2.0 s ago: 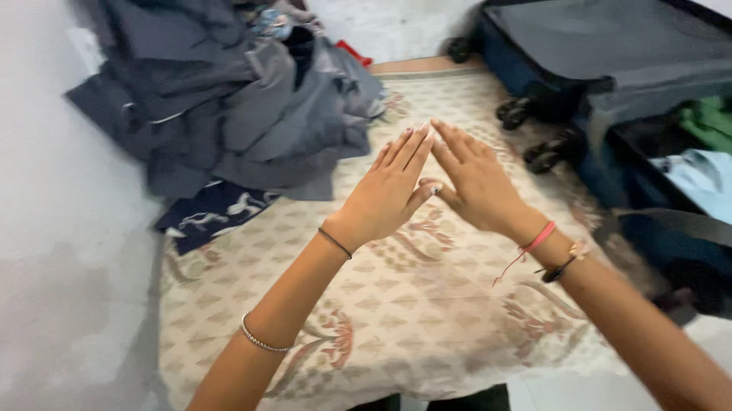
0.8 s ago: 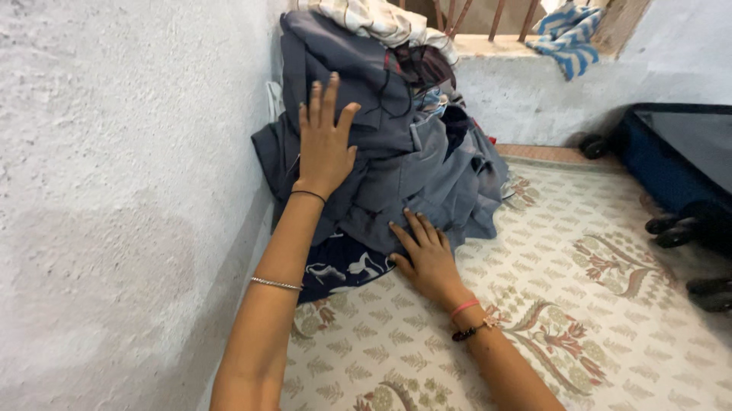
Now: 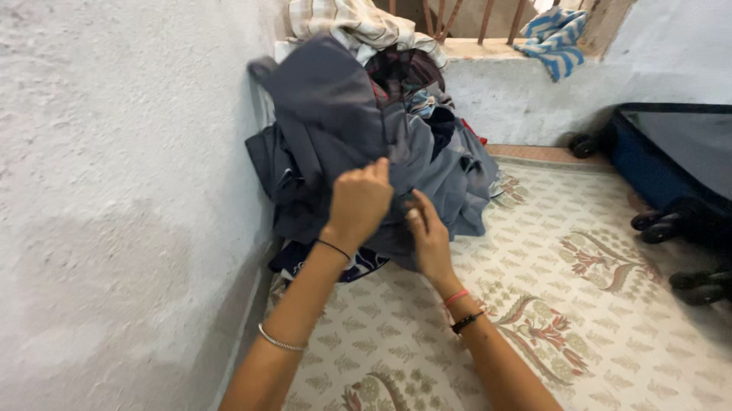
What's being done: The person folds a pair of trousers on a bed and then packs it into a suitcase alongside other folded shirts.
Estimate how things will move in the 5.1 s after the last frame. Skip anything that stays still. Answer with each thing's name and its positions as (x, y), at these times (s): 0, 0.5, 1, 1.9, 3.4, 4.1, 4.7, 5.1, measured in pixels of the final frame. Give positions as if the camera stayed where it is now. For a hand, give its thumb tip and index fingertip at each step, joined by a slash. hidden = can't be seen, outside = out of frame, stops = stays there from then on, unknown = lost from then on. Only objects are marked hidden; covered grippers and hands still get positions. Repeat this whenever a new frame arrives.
slate-blue trousers: (329, 126) (375, 221) (496, 261) (479, 274) (489, 271) (516, 309) (498, 318) (501, 321)
left hand: (382, 179)/(380, 165) (449, 294)/(455, 269) (405, 308)/(410, 229) (397, 252)/(394, 240) (458, 354)/(460, 267) (330, 237)/(356, 227) (367, 269)/(367, 252) (341, 260)/(331, 249)
right hand: (413, 212)/(414, 193) (469, 207)/(466, 197) (590, 171)/(621, 131) (557, 264)/(578, 260) (515, 276)/(531, 242) (653, 213)/(631, 212) (587, 306)/(608, 265) (648, 289)/(672, 267)

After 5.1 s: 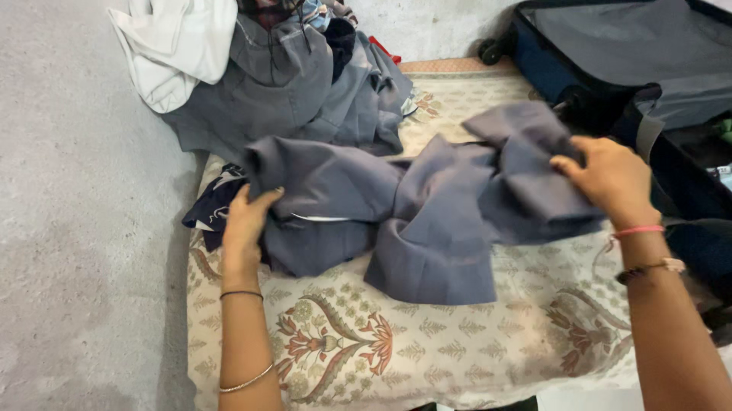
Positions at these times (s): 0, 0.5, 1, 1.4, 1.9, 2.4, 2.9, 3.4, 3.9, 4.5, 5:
slate-blue trousers: (423, 211) (412, 199) (423, 187) (434, 192) (520, 195) (508, 186) (503, 178) (484, 202) (477, 202) (463, 189) (474, 193)
left hand: (276, 192)/(266, 185) (299, 199)/(275, 197) (300, 167)/(270, 141) (406, 221)/(413, 186) (460, 243)/(491, 207) (500, 238)/(510, 216) (384, 219)/(402, 196) (344, 236)/(336, 192) (308, 223)/(301, 206) (311, 235)/(295, 210) (303, 243)/(293, 236)
right hand: (554, 165)/(573, 142) (434, 249)/(421, 206) (556, 153)/(564, 139) (565, 170)/(559, 148) outside outside (462, 243)/(456, 203) (407, 176)/(394, 153) (370, 209)/(357, 186) (372, 135)/(391, 134) (355, 108)/(378, 105)

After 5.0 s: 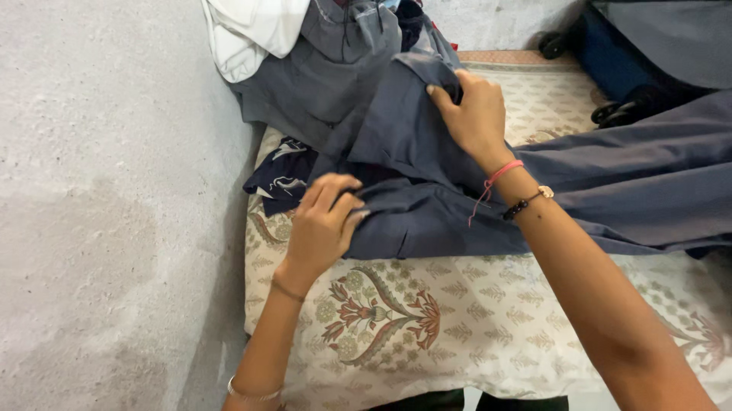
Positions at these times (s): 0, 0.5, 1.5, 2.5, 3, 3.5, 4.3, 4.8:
slate-blue trousers: (543, 183) (515, 232) (517, 225) (488, 233) (488, 236) (485, 250) (475, 245) (452, 229)
left hand: (365, 213)/(357, 205) (359, 350)/(359, 341) (348, 222)/(317, 196) (386, 207)/(377, 182) (389, 239)/(380, 204) (389, 239)/(381, 204) (392, 238)/(385, 206) (384, 333)/(382, 305)
right hand: (428, 87)/(451, 87) (410, 240)/(417, 225) (496, 327)/(472, 297) (449, 159)/(438, 147) (474, 187)/(470, 179) (460, 194)/(462, 185) (449, 187)/(433, 166) (451, 318)/(439, 298)

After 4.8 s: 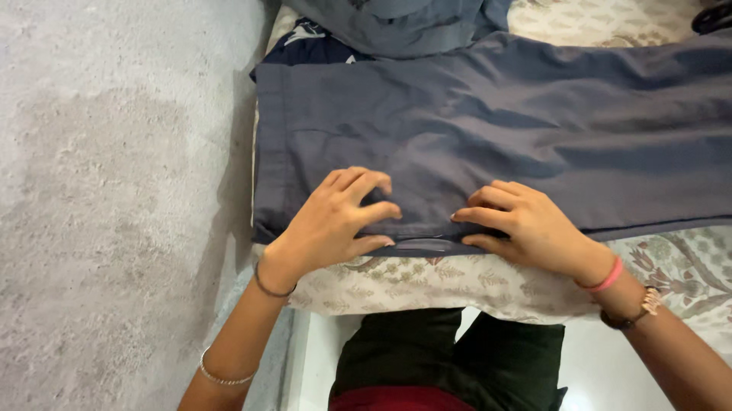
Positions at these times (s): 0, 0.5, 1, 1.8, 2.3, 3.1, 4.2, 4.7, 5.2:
slate-blue trousers: (492, 143) (526, 147) (520, 164) (571, 176) (524, 199) (634, 197) (663, 206) (638, 211) (670, 205)
left hand: (390, 248)/(391, 219) (379, 244)/(369, 238) (318, 89)/(305, 74) (364, 85)/(363, 68) (601, 188)/(626, 162) outside outside outside outside
right hand: (466, 243)/(456, 221) (519, 249)/(504, 231) (495, 270)/(464, 245) (440, 271)/(423, 231) outside outside outside outside outside

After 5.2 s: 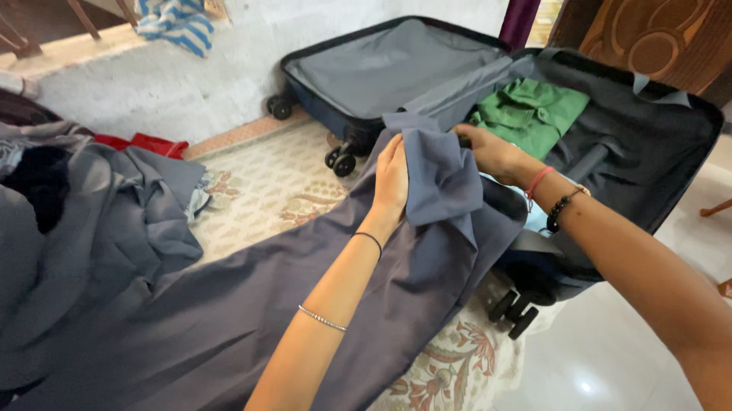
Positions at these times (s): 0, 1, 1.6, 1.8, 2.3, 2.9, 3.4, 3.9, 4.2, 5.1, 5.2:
slate-blue trousers: (383, 280) (412, 260) (440, 254) (447, 255) (406, 255) (417, 257) (418, 258) (415, 252) (416, 253) (356, 261) (358, 257)
left hand: (405, 137)/(421, 134) (485, 123)/(483, 106) (582, 112)/(569, 119) (593, 94)/(584, 70) (502, 125)/(483, 115) (495, 164)/(479, 150) (472, 153)/(459, 151) (483, 105)/(472, 96) (493, 116)/(483, 106) (496, 265)/(501, 249) (513, 289)/(514, 271)
right hand: (445, 157)/(438, 148) (523, 135)/(523, 88) (568, 148)/(573, 132) (588, 95)/(590, 94) (582, 130)/(582, 152) (571, 161)/(595, 170) (568, 152)/(586, 173) (569, 140)/(591, 139) (577, 142)/(607, 140) (557, 217)/(542, 208) (566, 213)/(552, 210)

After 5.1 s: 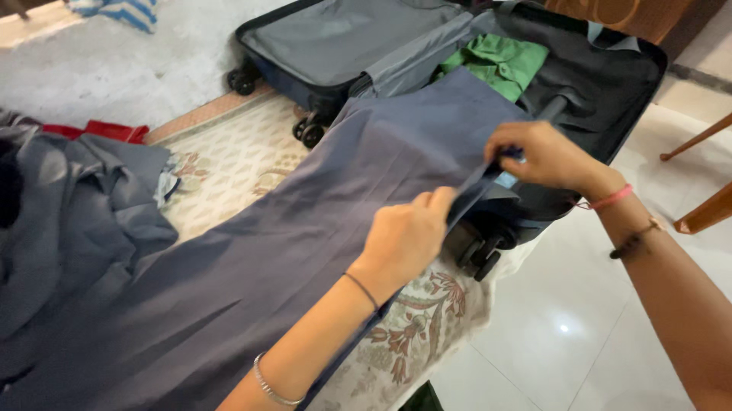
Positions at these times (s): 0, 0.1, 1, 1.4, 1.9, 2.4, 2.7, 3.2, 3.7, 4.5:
slate-blue trousers: (326, 228) (328, 225) (347, 231) (351, 232) (295, 269) (295, 269) (295, 269) (295, 269) (208, 325) (179, 357)
left hand: (444, 216)/(447, 201) (458, 238)/(460, 221) (300, 205)/(284, 175) (310, 210)/(296, 177) (292, 239)/(277, 205) (160, 341)/(138, 303) (126, 407)/(106, 371) outside outside outside
right hand: (505, 167)/(491, 160) (513, 162)/(501, 161) (356, 105)/(351, 100) (357, 97)/(352, 96) (328, 184)/(320, 149) (233, 349)/(205, 321) outside/(171, 394) outside outside (145, 410)/(105, 388)

